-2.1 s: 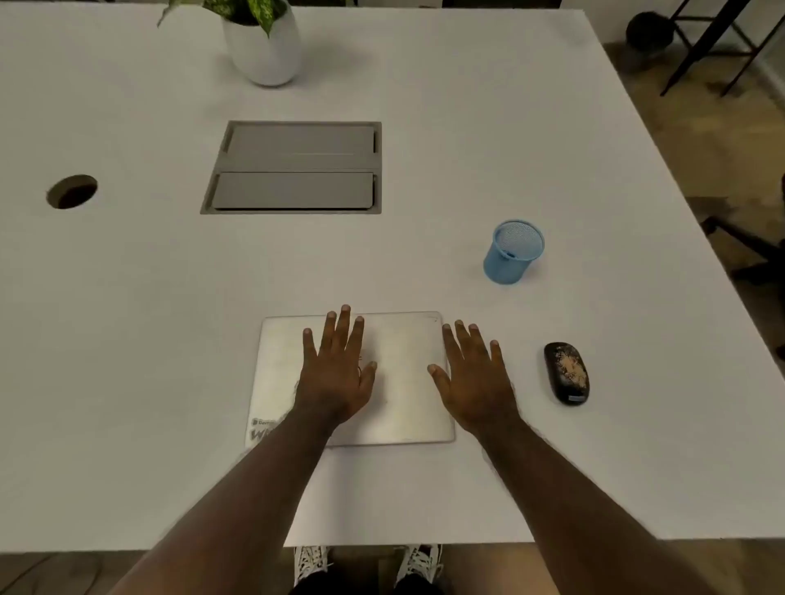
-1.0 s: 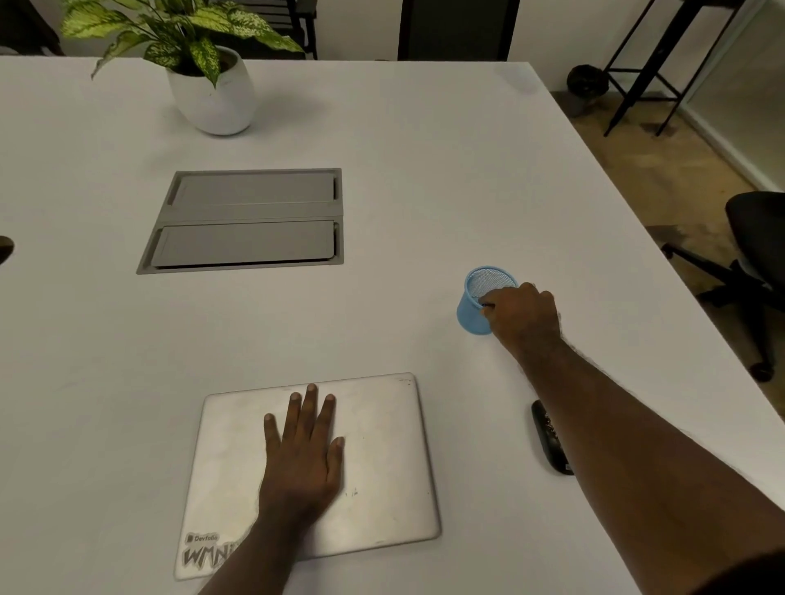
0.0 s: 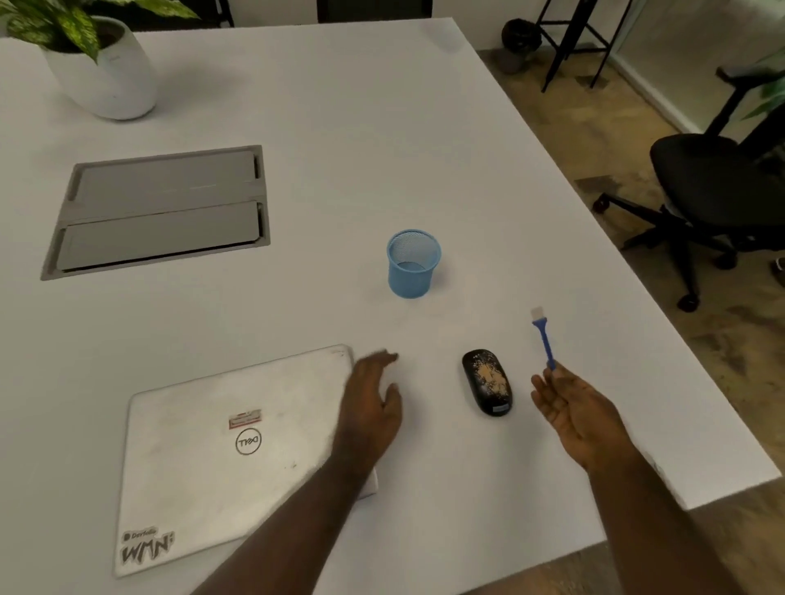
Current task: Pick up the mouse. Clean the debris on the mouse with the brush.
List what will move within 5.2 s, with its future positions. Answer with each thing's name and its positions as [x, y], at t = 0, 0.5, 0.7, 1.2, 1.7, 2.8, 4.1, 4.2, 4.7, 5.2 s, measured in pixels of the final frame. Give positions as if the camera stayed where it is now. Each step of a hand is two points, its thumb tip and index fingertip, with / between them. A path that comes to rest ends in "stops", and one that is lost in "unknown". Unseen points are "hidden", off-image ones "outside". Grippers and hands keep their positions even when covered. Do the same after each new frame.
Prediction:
small blue brush: [545, 340] [520, 341] [520, 344] [525, 349] [549, 353] outside hidden hidden hidden hidden
black Lenovo computer mouse: [487, 382] [487, 382] [487, 382] [490, 384] [506, 388] outside outside outside outside outside
left hand: [391, 389]/[398, 360] [460, 395]/[464, 388] [463, 391]/[478, 385] [464, 386]/[470, 377] [484, 388]/[495, 381] outside outside outside outside outside
right hand: [553, 374]/[545, 367] [529, 371]/[523, 368] [524, 373]/[518, 370] [529, 376]/[521, 372] [551, 384]/[545, 379] outside unknown

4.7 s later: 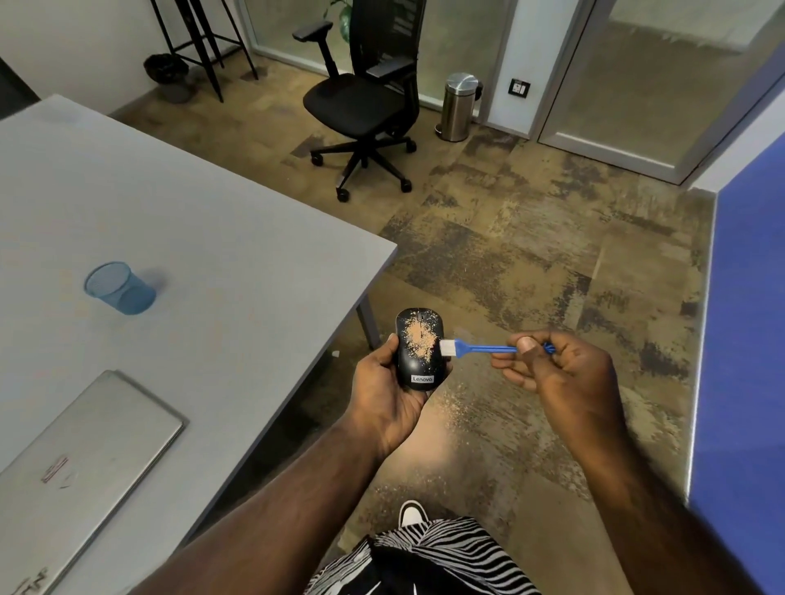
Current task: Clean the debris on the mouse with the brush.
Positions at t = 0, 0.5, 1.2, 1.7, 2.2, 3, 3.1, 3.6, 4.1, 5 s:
small blue brush: [493, 348] [486, 376] [527, 356] [521, 343] [519, 326] [517, 313] [517, 317] [518, 324] [526, 337] [535, 314]
black Lenovo computer mouse: [421, 348] [430, 349] [438, 354] [449, 360] [452, 364] [458, 367] [459, 368] [457, 366] [454, 363] [463, 367]
left hand: [398, 338]/[428, 333] [407, 338]/[439, 336] [415, 343]/[447, 338] [423, 349]/[462, 348] [428, 353]/[464, 352] [433, 356]/[470, 356] [435, 357]/[471, 357] [433, 354]/[470, 354] [428, 352]/[465, 349] [438, 354]/[476, 355]
right hand: [522, 339]/[510, 338] [516, 364]/[503, 364] [555, 348]/[546, 344] [548, 327]/[539, 328] [543, 308]/[535, 312] [541, 293]/[531, 300] [538, 298]/[529, 306] [543, 302]/[533, 309] [553, 313]/[542, 318] [561, 295]/[551, 300]

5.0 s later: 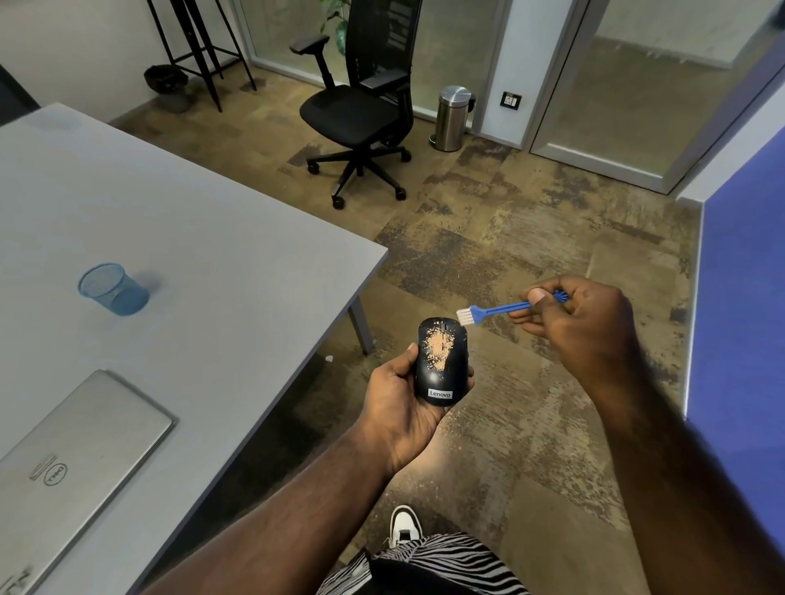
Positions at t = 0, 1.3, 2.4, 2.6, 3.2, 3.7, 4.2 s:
small blue brush: [508, 308] [513, 318] [479, 370] [503, 350] [511, 331] [518, 323] [504, 307]
right hand: [533, 290]/[522, 294] [536, 299]/[525, 301] [504, 360]/[489, 354] [530, 337]/[517, 331] [536, 312]/[524, 314] [544, 304]/[533, 305] [524, 286]/[513, 290]

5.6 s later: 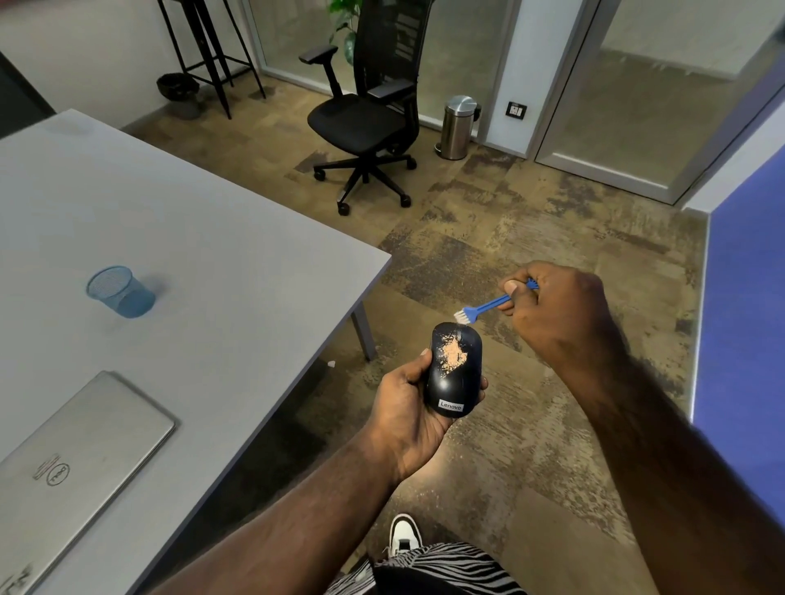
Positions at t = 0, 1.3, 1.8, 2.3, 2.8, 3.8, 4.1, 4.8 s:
small blue brush: [493, 303] [494, 345] [514, 298] [522, 307] [523, 317] [501, 348] [471, 364] [488, 284]
left hand: [430, 356]/[465, 359] [425, 350]/[466, 353] [434, 352]/[472, 356] [433, 353]/[471, 355] [427, 349]/[470, 352] [434, 344]/[479, 352] [431, 346]/[478, 348] [437, 350]/[477, 355]
right hand: [513, 280]/[505, 284] [518, 317]/[506, 321] [539, 282]/[527, 279] [549, 288]/[534, 285] [551, 298]/[538, 292] [531, 321]/[515, 323] [495, 348]/[481, 345] [505, 261]/[496, 261]

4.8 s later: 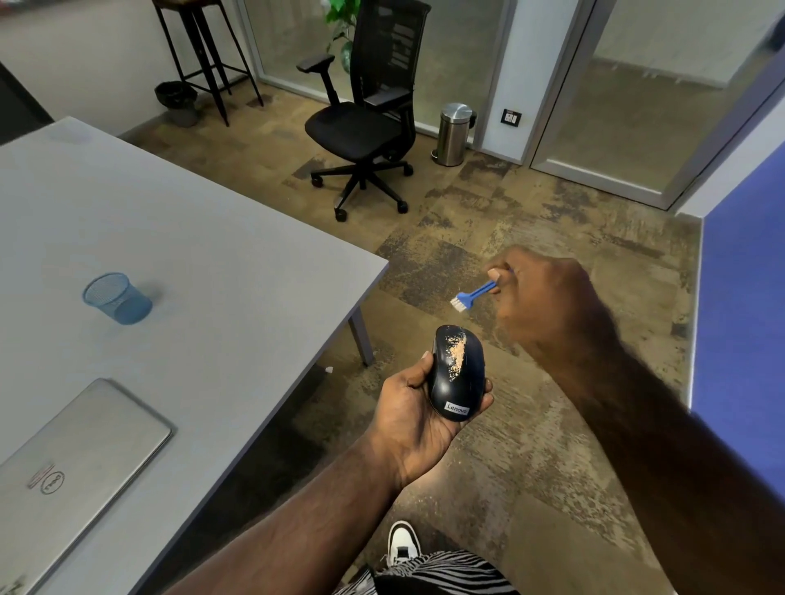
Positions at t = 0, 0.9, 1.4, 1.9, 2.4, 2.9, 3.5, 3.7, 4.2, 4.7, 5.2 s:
small blue brush: [482, 290] [493, 317] [501, 325] [502, 320] [504, 323] [500, 324] [499, 319] [495, 325] [490, 312] [492, 316] [470, 337]
right hand: [498, 267]/[490, 267] [511, 293]/[502, 297] [525, 297]/[511, 299] [525, 295]/[511, 297] [527, 299]/[514, 300] [521, 298]/[509, 300] [521, 295]/[508, 297] [518, 298]/[504, 300] [511, 287]/[497, 288] [515, 290]/[502, 292] [492, 307]/[477, 309]

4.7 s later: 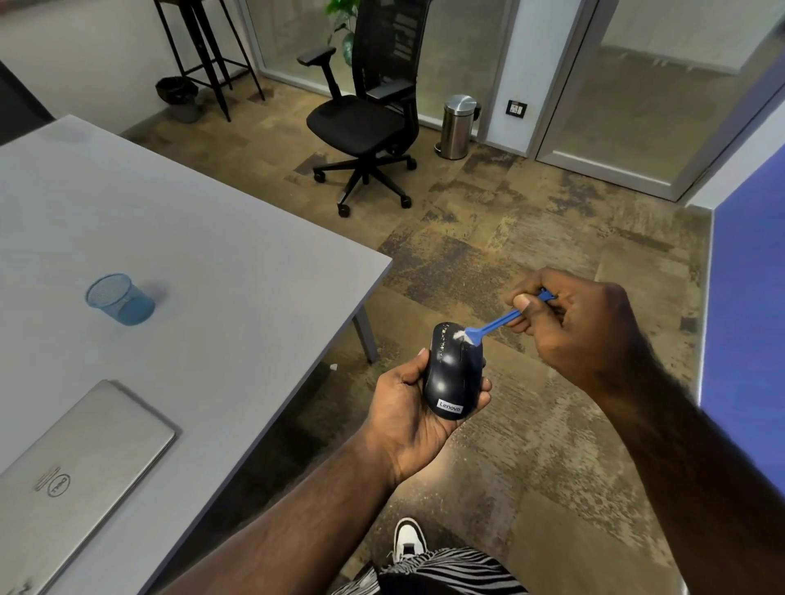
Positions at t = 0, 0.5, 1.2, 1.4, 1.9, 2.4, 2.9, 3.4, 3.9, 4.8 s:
small blue brush: [500, 321] [478, 344] [502, 302] [502, 333] [500, 328] [492, 322] [496, 321] [499, 320] [498, 322] [490, 323]
right hand: [524, 294]/[511, 296] [501, 313]/[485, 315] [526, 280]/[512, 278] [526, 300]/[512, 303] [528, 300]/[511, 300] [518, 297]/[503, 301] [518, 295]/[503, 299] [525, 297]/[510, 298] [524, 296]/[510, 297] [513, 304]/[498, 304]

